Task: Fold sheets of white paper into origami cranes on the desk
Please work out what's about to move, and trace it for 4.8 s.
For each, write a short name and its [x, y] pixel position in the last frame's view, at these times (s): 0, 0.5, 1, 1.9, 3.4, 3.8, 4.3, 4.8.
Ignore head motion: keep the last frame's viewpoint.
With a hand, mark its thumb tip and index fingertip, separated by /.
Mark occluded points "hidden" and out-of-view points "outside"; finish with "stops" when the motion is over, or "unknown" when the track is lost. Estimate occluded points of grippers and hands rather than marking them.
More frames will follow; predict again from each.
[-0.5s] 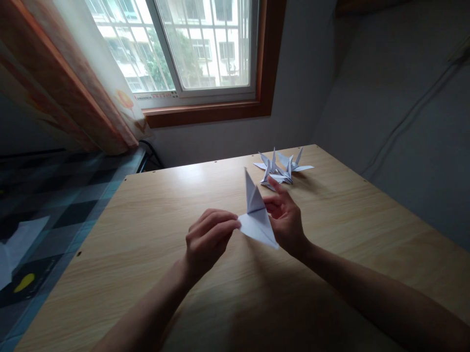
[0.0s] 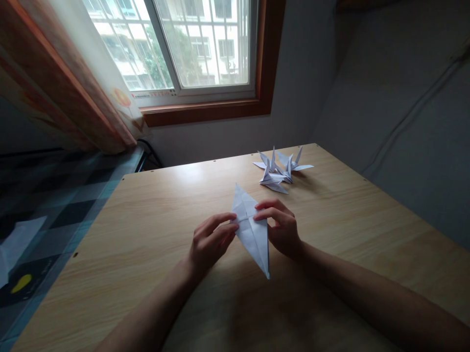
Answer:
white origami paper: [251, 228] [245, 223] [247, 224] [245, 224] [245, 220] [246, 220] [242, 226] [248, 234]
left hand: [235, 228]/[238, 229] [228, 225]/[229, 231] [229, 224]/[230, 228] [233, 219]/[236, 220] [220, 216]/[228, 201] [233, 218]/[232, 208] [234, 219]/[232, 214] [241, 233]/[248, 228]
right hand: [256, 219]/[255, 221] [258, 230]/[251, 219] [259, 215]/[251, 218] [259, 214]/[250, 217] [258, 222]/[257, 231] [256, 221]/[256, 228] [250, 230]/[251, 235] [253, 229]/[253, 231]

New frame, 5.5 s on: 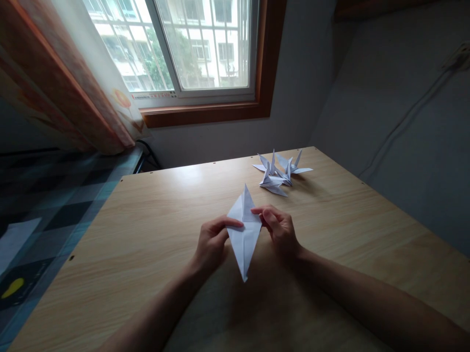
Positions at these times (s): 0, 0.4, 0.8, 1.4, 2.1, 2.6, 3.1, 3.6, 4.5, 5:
white origami paper: [245, 228] [244, 217] [243, 220] [244, 221] [244, 217] [241, 215] [243, 215] [243, 222] [239, 210] [241, 212]
left hand: [236, 228]/[241, 228] [241, 228]/[233, 216] [239, 225]/[231, 205] [241, 224]/[235, 208] [243, 232]/[237, 205] [242, 228]/[238, 210] [239, 228]/[238, 210] [236, 225]/[234, 205] [236, 220]/[238, 227] [236, 222]/[235, 219]
right hand: [262, 211]/[253, 214] [255, 220]/[260, 202] [253, 228]/[252, 231] [257, 214]/[262, 211] [251, 226]/[251, 221] [251, 224]/[250, 213] [249, 227]/[249, 221] [252, 222]/[251, 223] [257, 216]/[251, 211] [260, 208]/[252, 214]

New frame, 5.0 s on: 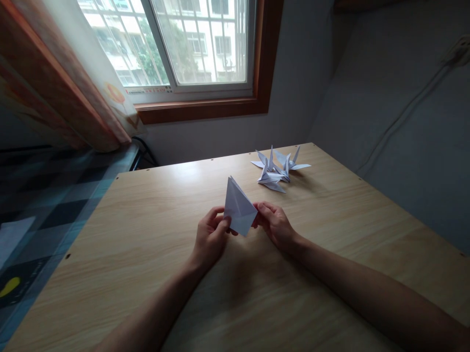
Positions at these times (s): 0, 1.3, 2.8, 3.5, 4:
white origami paper: [239, 208] [242, 220] [244, 223] [238, 215] [240, 215]
left hand: [233, 219]/[233, 216] [233, 224]/[235, 213] [235, 228]/[237, 211] [240, 225]/[236, 206] [238, 223]/[234, 202]
right hand: [257, 204]/[250, 211] [255, 214]/[257, 205] [256, 222]/[255, 227] [251, 222]/[250, 210] [253, 219]/[251, 208]

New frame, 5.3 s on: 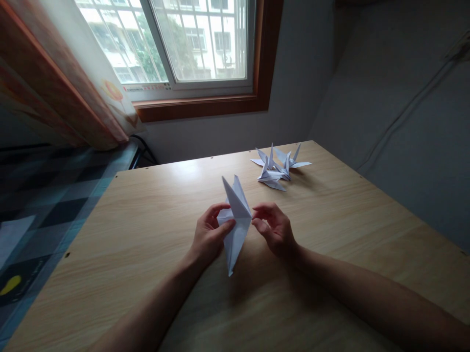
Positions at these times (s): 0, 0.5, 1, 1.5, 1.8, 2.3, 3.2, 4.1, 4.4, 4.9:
white origami paper: [236, 218] [237, 217] [242, 216] [239, 210] [236, 206] [237, 208] [244, 215] [242, 218] [249, 222] [235, 207]
left hand: [237, 222]/[230, 208] [234, 224]/[230, 225] [242, 226]/[238, 218] [239, 223]/[228, 198] [237, 220]/[222, 196] [232, 219]/[235, 210] [243, 224]/[231, 200] [236, 219]/[235, 208] [235, 220]/[236, 218] [232, 213]/[224, 212]
right hand: [255, 221]/[253, 211] [254, 217]/[253, 220] [255, 220]/[253, 227] [253, 215]/[254, 196] [250, 218]/[251, 208] [263, 220]/[251, 233] [258, 209]/[275, 183] [252, 217]/[247, 212] [254, 213]/[249, 211] [267, 203]/[264, 188]

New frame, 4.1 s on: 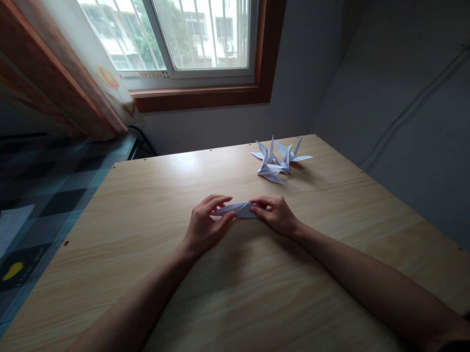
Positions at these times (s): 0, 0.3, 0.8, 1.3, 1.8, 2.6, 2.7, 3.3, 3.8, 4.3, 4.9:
white origami paper: [239, 210] [247, 215] [232, 199] [243, 205] [240, 208] [242, 203] [239, 199] [238, 195] [239, 203] [238, 203] [236, 200]
left hand: [233, 212]/[232, 201] [232, 212]/[234, 210] [229, 205]/[221, 204] [236, 212]/[232, 207] [236, 212]/[233, 218] [228, 216]/[236, 219] [226, 213]/[231, 220] [217, 208]/[219, 216] [225, 215]/[231, 217] [215, 209]/[218, 216] [217, 217]/[220, 226]
right hand: [250, 209]/[245, 205] [252, 206]/[247, 204] [264, 196]/[262, 181] [249, 211]/[253, 194] [242, 226]/[244, 189] [258, 202]/[261, 182] [268, 194]/[274, 178] [266, 192]/[266, 184] [269, 193]/[265, 187] [272, 195]/[264, 183] [277, 199]/[270, 191]

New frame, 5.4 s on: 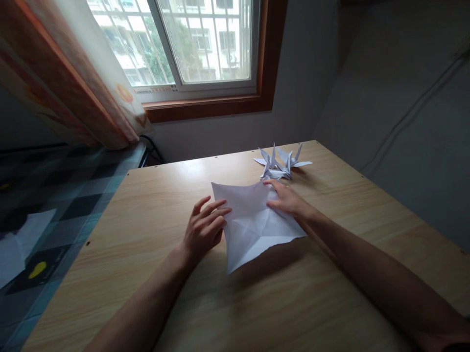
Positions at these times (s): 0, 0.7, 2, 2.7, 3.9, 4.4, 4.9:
white origami paper: [252, 221] [238, 215] [244, 214] [238, 215] [245, 218] [243, 213] [247, 215]
left hand: [221, 220]/[224, 229] [233, 249]/[234, 240] [253, 235]/[251, 207] [248, 238]/[251, 221] [242, 228]/[248, 216] [240, 222]/[238, 209] [242, 224]/[235, 198]
right hand: [268, 203]/[261, 185] [267, 229]/[251, 234] [268, 233]/[261, 228] [262, 212]/[259, 205] [263, 235]/[257, 238] [261, 213]/[258, 200] [249, 210]/[248, 189]

